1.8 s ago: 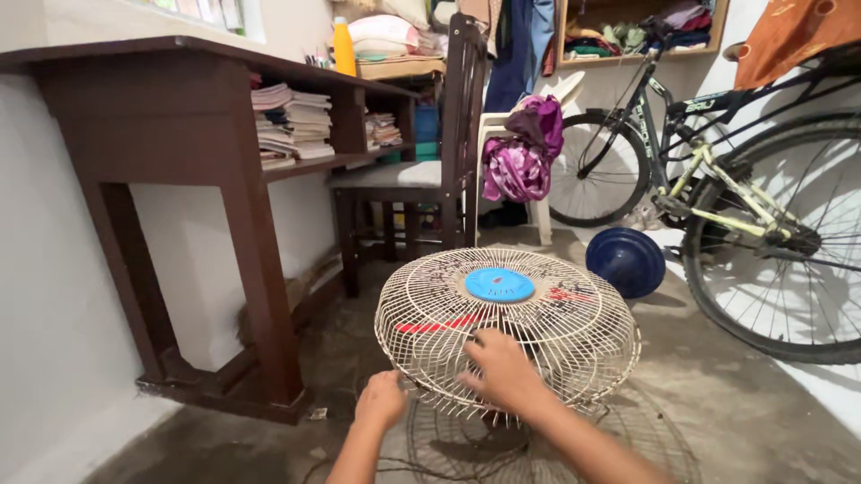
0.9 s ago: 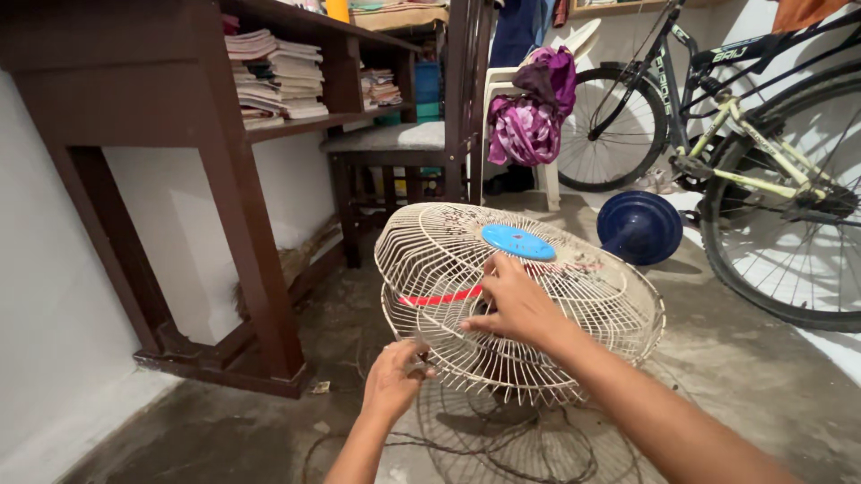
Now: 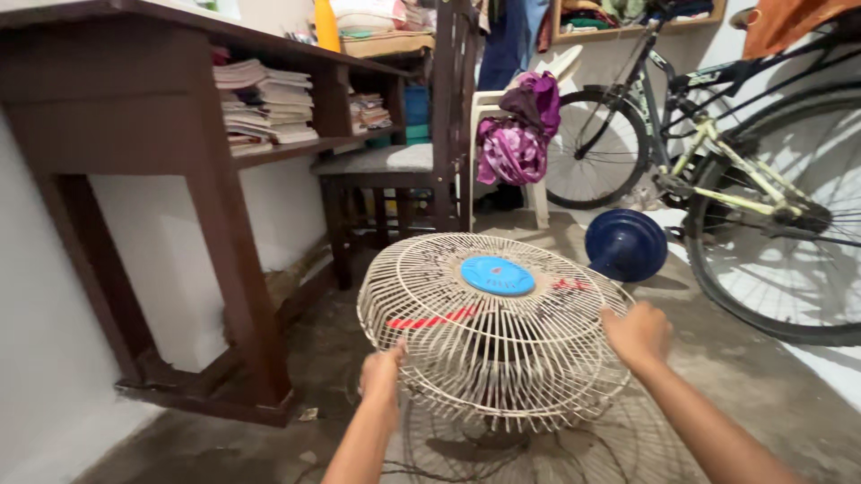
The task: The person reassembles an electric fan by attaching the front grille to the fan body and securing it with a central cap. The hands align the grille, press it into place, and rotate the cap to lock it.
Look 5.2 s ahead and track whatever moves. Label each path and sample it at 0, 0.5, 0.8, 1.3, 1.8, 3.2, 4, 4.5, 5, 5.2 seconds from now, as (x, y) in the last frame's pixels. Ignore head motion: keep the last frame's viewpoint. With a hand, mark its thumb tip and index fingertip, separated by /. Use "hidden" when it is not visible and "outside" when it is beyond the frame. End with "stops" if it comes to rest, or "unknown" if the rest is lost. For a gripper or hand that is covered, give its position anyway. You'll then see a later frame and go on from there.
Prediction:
white wire front grille with blue cap: (495, 302) (482, 306) (488, 307) (493, 300) (506, 286) (503, 300) (499, 311) stops
left hand: (402, 347)/(396, 355) (415, 313)/(348, 350) (415, 321)/(389, 343) (405, 326)/(408, 332) (420, 307)/(408, 314) (377, 379)/(381, 364) (392, 390)/(388, 352) (391, 395)/(394, 367) (406, 392)/(407, 379) (409, 387)/(402, 379)
right hand: (600, 311)/(627, 320) (605, 327)/(634, 326) (586, 304)/(611, 314) (597, 274)/(595, 283) (631, 282)/(648, 286) (429, 393)/(437, 359) (447, 389)/(446, 332) (445, 393)/(436, 348) (444, 409)/(435, 347) (441, 410)/(434, 345)

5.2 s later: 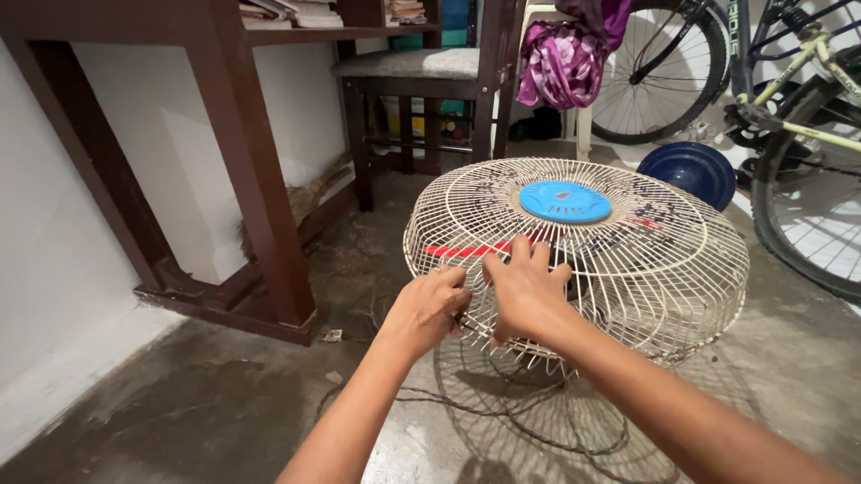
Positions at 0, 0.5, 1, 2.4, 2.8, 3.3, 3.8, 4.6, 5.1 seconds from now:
white wire front grille with blue cap: (569, 237) (567, 242) (567, 238) (565, 236) (565, 235) (576, 232) (570, 228) (529, 247) (549, 240)
pedestal fan body with rear grille and blue stand: (556, 282) (554, 289) (553, 284) (545, 280) (544, 276) (564, 279) (573, 278) (552, 281) (550, 280)
left hand: (459, 321)/(453, 312) (459, 318)/(454, 317) (456, 307)/(459, 313) (447, 318)/(454, 301) (443, 321)/(460, 296) (442, 281)/(447, 278) (555, 180)/(551, 165) (610, 218)/(588, 186) (583, 201)/(563, 189)
right hand: (497, 348)/(490, 277) (494, 343)/(491, 277) (492, 358)/(488, 273) (492, 339)/(500, 344) (497, 338)/(497, 346) (486, 341)/(488, 345) (738, 211)/(748, 204) (657, 200)/(668, 199) (672, 208)/(662, 235)

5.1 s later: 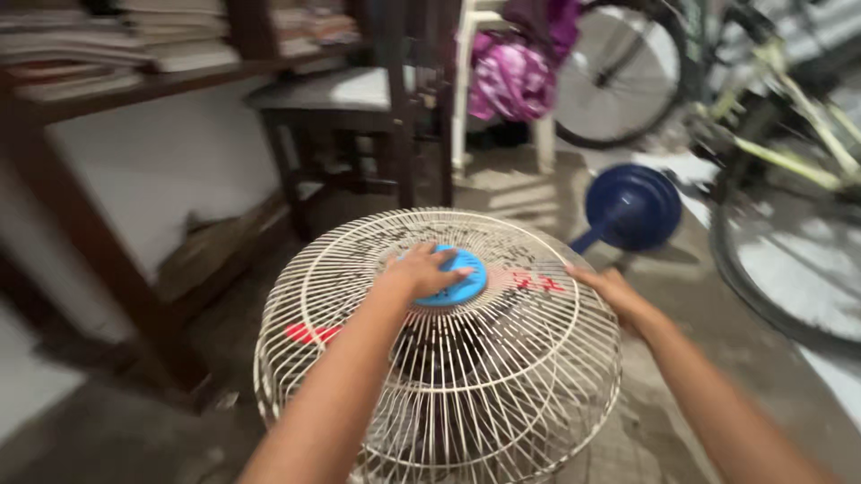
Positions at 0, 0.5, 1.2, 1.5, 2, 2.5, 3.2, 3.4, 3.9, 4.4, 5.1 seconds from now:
pedestal fan body with rear grille and blue stand: (441, 360) (435, 349) (432, 359) (430, 356) (431, 354) (429, 362) (425, 361) (423, 358) (429, 359) (439, 340) (437, 346)
left hand: (469, 272)/(456, 251) (239, 325)/(269, 330) (269, 321)/(283, 330) (282, 320)/(254, 331) (272, 330)/(246, 338) (275, 326)/(249, 334) (239, 363)/(269, 361) (227, 365)/(248, 353) (195, 367)/(250, 350) (223, 344)/(264, 327) (392, 430)/(388, 368)
right hand: (572, 271)/(570, 295) (559, 256)/(557, 267) (566, 257)/(561, 273) (570, 257)/(567, 264) (568, 252)/(568, 263) (566, 259)/(568, 262) (564, 260)/(574, 268) (563, 256)/(568, 268) (558, 275)/(554, 288) (565, 275)/(568, 286) (578, 285)/(583, 283)

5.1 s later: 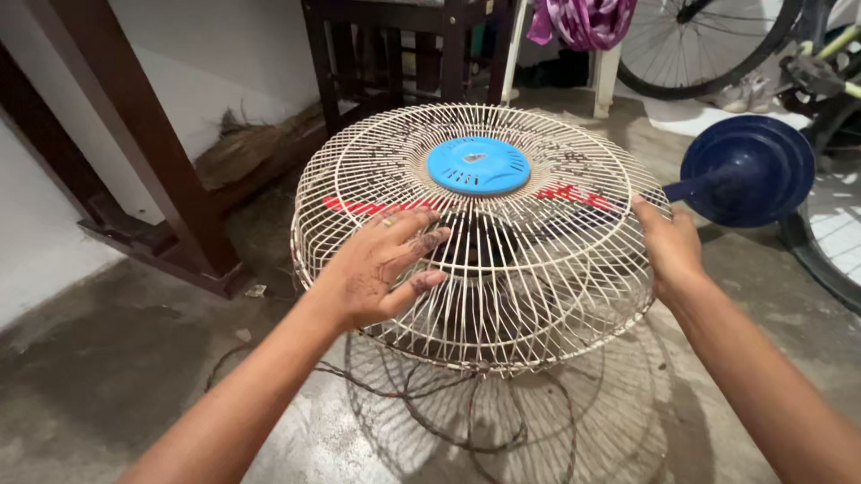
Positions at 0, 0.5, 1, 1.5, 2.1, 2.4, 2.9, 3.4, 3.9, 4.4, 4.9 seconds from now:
pedestal fan body with rear grille and blue stand: (478, 246) (478, 246) (470, 241) (466, 249) (471, 257) (477, 256) (470, 249) (480, 252) (492, 245) (497, 254) (494, 258)
left hand: (438, 272)/(439, 222) (438, 374)/(462, 328) (430, 364)/(425, 362) (424, 370)/(426, 364) (425, 372)/(433, 360) (421, 373)/(425, 362) (419, 370)/(412, 360) (387, 373)/(383, 361) (642, 305)/(645, 269) (645, 313)/(659, 242) (649, 313)/(670, 234)
right hand: (638, 197)/(642, 202) (642, 210)/(662, 210) (513, 383)/(503, 336) (515, 376)/(505, 357) (518, 377)/(504, 356) (513, 379)/(502, 353) (505, 375)/(497, 362) (464, 389)/(474, 354) (670, 209)/(673, 226) (660, 206)/(662, 232) (648, 223)/(655, 241)

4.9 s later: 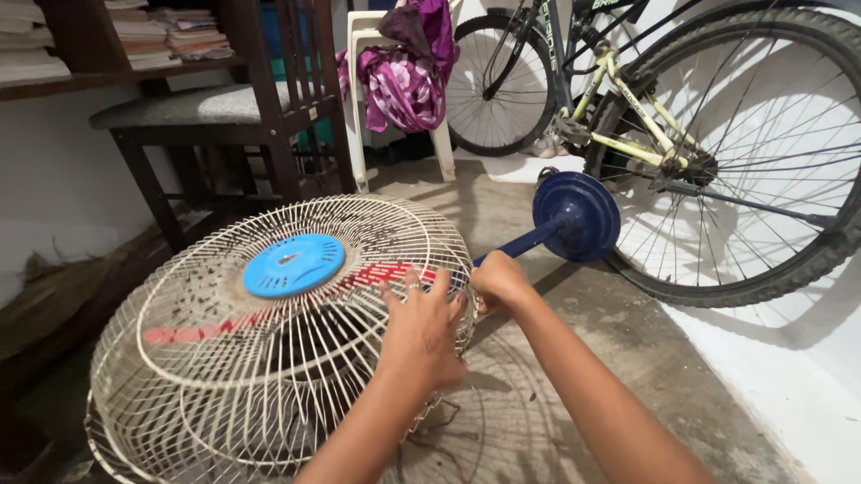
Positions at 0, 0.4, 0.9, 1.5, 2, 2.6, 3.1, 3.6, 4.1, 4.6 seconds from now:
white wire front grille with blue cap: (289, 304) (290, 294) (290, 292) (289, 287) (290, 304) (296, 318) (297, 306) (277, 327) (283, 335) (287, 322)
pedestal fan body with rear grille and blue stand: (327, 350) (329, 346) (322, 340) (321, 337) (321, 347) (321, 355) (305, 349) (273, 379) (279, 384) (286, 370)
left hand: (462, 369)/(463, 291) (448, 350)/(458, 290) (449, 338)/(446, 285) (450, 339)/(438, 276) (461, 374)/(464, 308) (468, 389)/(472, 366) (443, 366)/(462, 316) outside/(231, 473) outside outside
right hand: (469, 276)/(480, 289) (469, 269)/(478, 288) (465, 324)/(469, 314) (458, 339)/(460, 308) (466, 342)/(480, 303) (471, 356)/(472, 280) (467, 303)/(459, 265) outside/(309, 409) outside/(320, 465) outside/(323, 479)

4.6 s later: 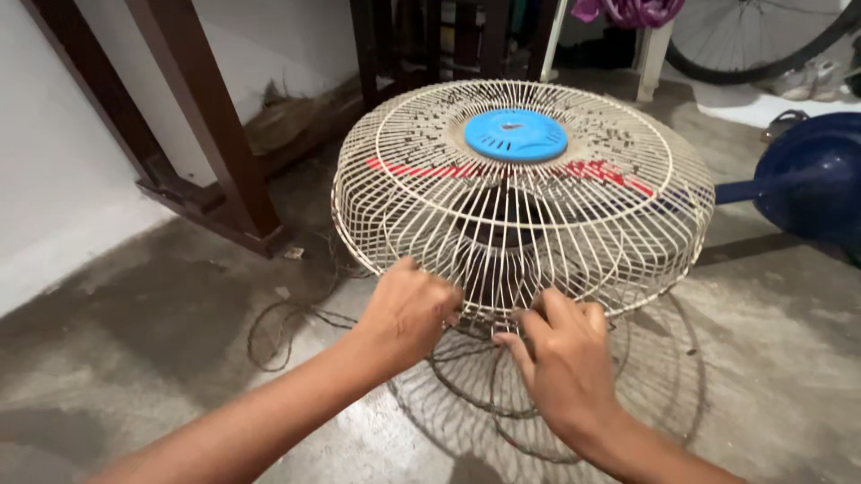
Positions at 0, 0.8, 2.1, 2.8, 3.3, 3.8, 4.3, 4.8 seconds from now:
pedestal fan body with rear grille and blue stand: (504, 219) (521, 213) (507, 211) (508, 207) (510, 212) (510, 211) (515, 215) (519, 219)
left hand: (449, 312)/(447, 315) (519, 329)/(504, 333) (352, 226)/(362, 200) (373, 228)/(370, 215) (365, 222)/(368, 212) (370, 230)/(367, 228) stops
right hand: (502, 336)/(518, 317) (584, 324)/(591, 322) (424, 275)/(416, 245) (401, 251)/(399, 250) (401, 257)/(393, 248) (394, 257)/(391, 249) (429, 272)/(441, 251) (522, 327)/(551, 255)

